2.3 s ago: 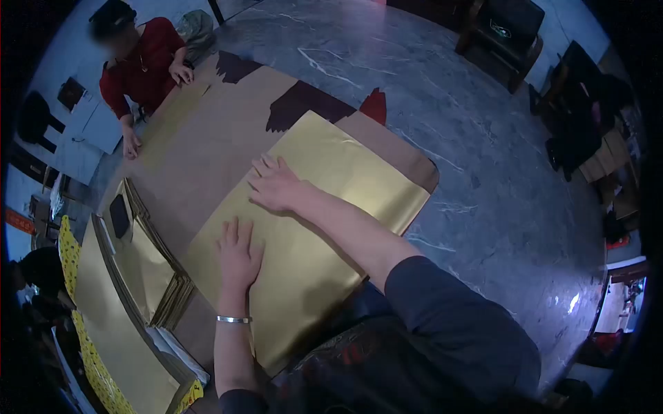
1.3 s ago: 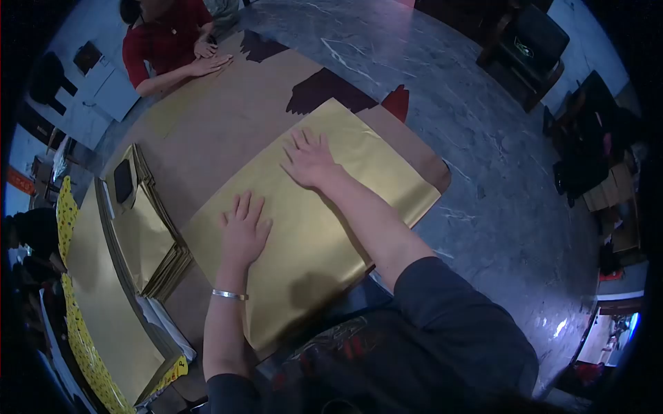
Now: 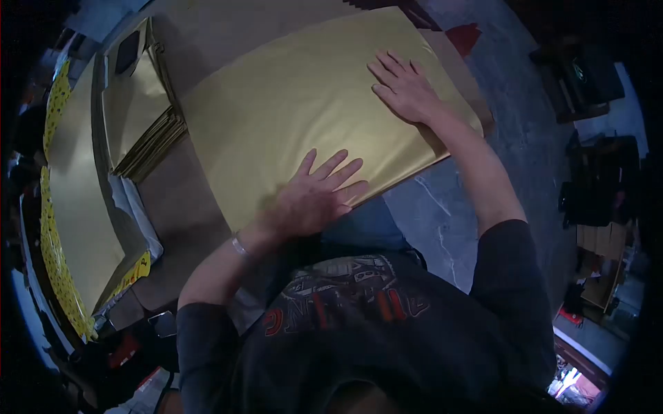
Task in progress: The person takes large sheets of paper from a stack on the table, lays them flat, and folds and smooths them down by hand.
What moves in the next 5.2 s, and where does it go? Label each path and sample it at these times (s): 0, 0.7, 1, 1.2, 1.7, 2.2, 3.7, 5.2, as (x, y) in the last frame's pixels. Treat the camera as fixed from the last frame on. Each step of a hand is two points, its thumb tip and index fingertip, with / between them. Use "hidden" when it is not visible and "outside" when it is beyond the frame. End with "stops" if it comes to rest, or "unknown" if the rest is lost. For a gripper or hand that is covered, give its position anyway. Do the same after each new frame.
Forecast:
large gold paper sheet: (316, 119) (316, 119) (316, 119) (316, 119) (316, 119) (320, 117) outside (315, 148)
left hand: (351, 210)/(363, 183) (265, 260)/(263, 224) (263, 257)/(259, 223) (265, 259)/(259, 222) (269, 258)/(260, 230) (257, 262)/(262, 243) unknown
right hand: (374, 90)/(370, 65) (320, 176)/(302, 146) (269, 247)/(250, 209) (313, 191)/(319, 151) (467, 120)/(480, 106) (348, 190)/(345, 152) unknown

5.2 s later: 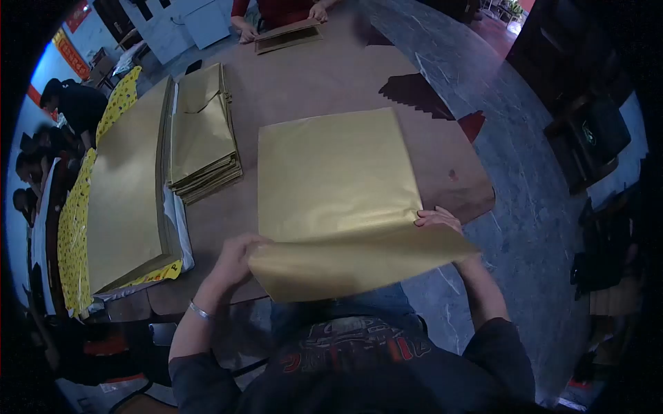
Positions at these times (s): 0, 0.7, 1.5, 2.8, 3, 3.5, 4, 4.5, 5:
large gold paper sheet: (342, 217) (340, 173) (336, 182) (335, 185) (334, 187) (335, 186) (338, 184) stops
left hand: (263, 250)/(266, 243) (268, 210)/(262, 190) (268, 177)/(262, 165) (263, 169)/(258, 165) (261, 169)/(258, 164) (263, 171)/(255, 167) (266, 151)/(260, 151) (266, 144)/(261, 144) (262, 142)/(258, 140)
right hand: (424, 235)/(420, 226) (421, 193)/(430, 181) (418, 187)/(419, 184) (418, 190)/(419, 188) (418, 191)/(420, 188) (419, 191)/(420, 189) (419, 192)/(421, 189) (421, 197)/(425, 188) (419, 191)/(421, 183)

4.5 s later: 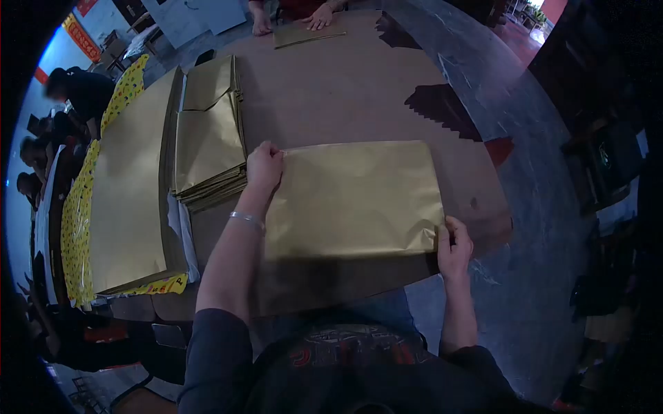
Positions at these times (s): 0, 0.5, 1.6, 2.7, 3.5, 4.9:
large gold paper sheet: (354, 201) (354, 198) (356, 201) (353, 202) (357, 203) (346, 214)
left hand: (279, 153)/(274, 153) (276, 151)/(271, 148) (275, 150)/(271, 148) (309, 175)/(293, 152) (305, 156)/(299, 145) (303, 174)/(298, 167)
right hand: (441, 229)/(447, 219) (441, 223)/(443, 214) (407, 159)/(409, 146) (405, 159)/(408, 143) (400, 156)/(406, 143) (322, 178)/(323, 152)

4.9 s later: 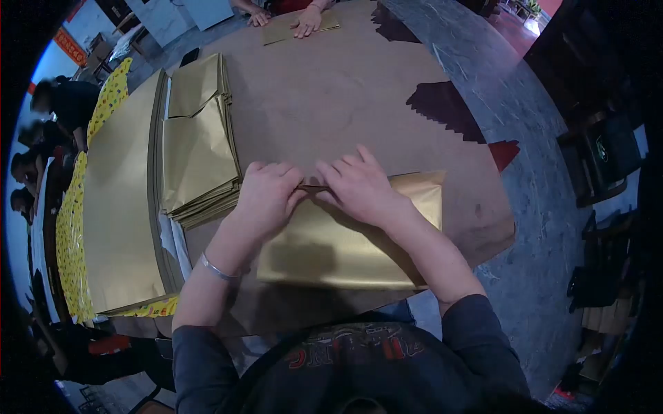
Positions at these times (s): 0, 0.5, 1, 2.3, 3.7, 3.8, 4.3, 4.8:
large gold paper sheet: (350, 234) (347, 224) (348, 212) (353, 214) (362, 217) (363, 218) (363, 218) (368, 221)
left hand: (302, 192)/(297, 185) (273, 169)/(268, 166) (281, 156)/(276, 150) (284, 233)/(271, 219) (326, 199)/(319, 172) (326, 199)/(319, 172) (386, 243)/(392, 217) (429, 254)/(440, 232)
right hand: (323, 195)/(323, 167) (385, 176)/(392, 174) (388, 163)/(392, 157) (375, 163)/(379, 155) (409, 180)/(429, 158) (412, 181)/(431, 158) (401, 197)/(401, 169) (418, 184)/(417, 159)

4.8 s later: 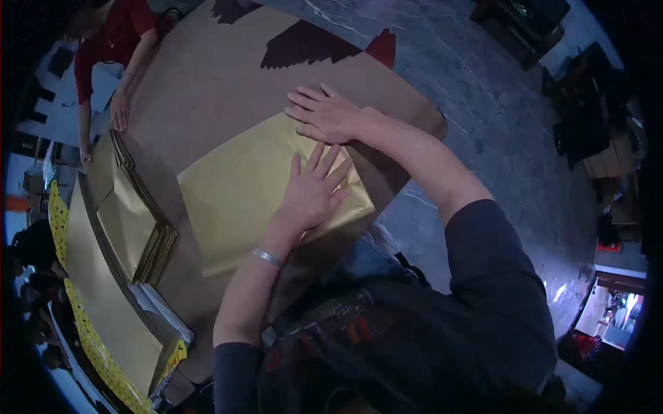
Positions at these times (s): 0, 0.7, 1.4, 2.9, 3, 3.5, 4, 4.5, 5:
large gold paper sheet: (269, 193) (265, 193) (260, 196) (258, 199) (256, 202) (263, 191) (259, 195) (265, 192) (263, 191)
left hand: (347, 190)/(347, 161) (250, 258)/(223, 242) (259, 232)/(235, 213) (234, 254)/(210, 236) (248, 243)/(225, 221) (280, 242)/(267, 215) (226, 203)/(209, 181) (207, 178)/(194, 161) (204, 177)/(196, 163)
right hand: (301, 131)/(290, 108) (302, 128)/(290, 105) (303, 127)/(290, 105) (379, 229)/(373, 182) (339, 221)/(334, 170) (241, 216)/(238, 187) (278, 155)/(281, 125) (312, 149)/(324, 111) (270, 273)/(251, 242)

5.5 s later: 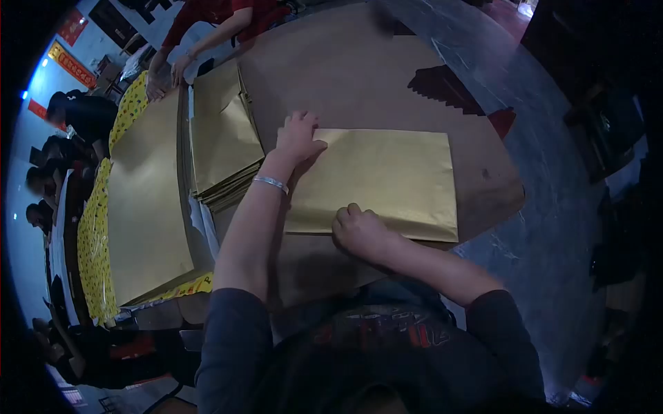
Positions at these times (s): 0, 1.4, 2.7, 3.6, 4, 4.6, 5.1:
large gold paper sheet: (375, 183) (356, 218) (354, 215) (358, 219) (353, 223) (368, 233) (369, 244)
left hand: (323, 142)/(314, 119) (320, 303)/(332, 284) (347, 182)/(331, 150) (325, 170)/(306, 144) (304, 309)/(310, 267) (318, 272)/(329, 263) (316, 279)/(321, 268)
right hand: (347, 235)/(347, 225) (388, 176)/(384, 155) (340, 182)/(349, 151) (422, 287)/(404, 246) (420, 264)/(400, 245) (440, 259)/(423, 237) (433, 252)/(426, 246)

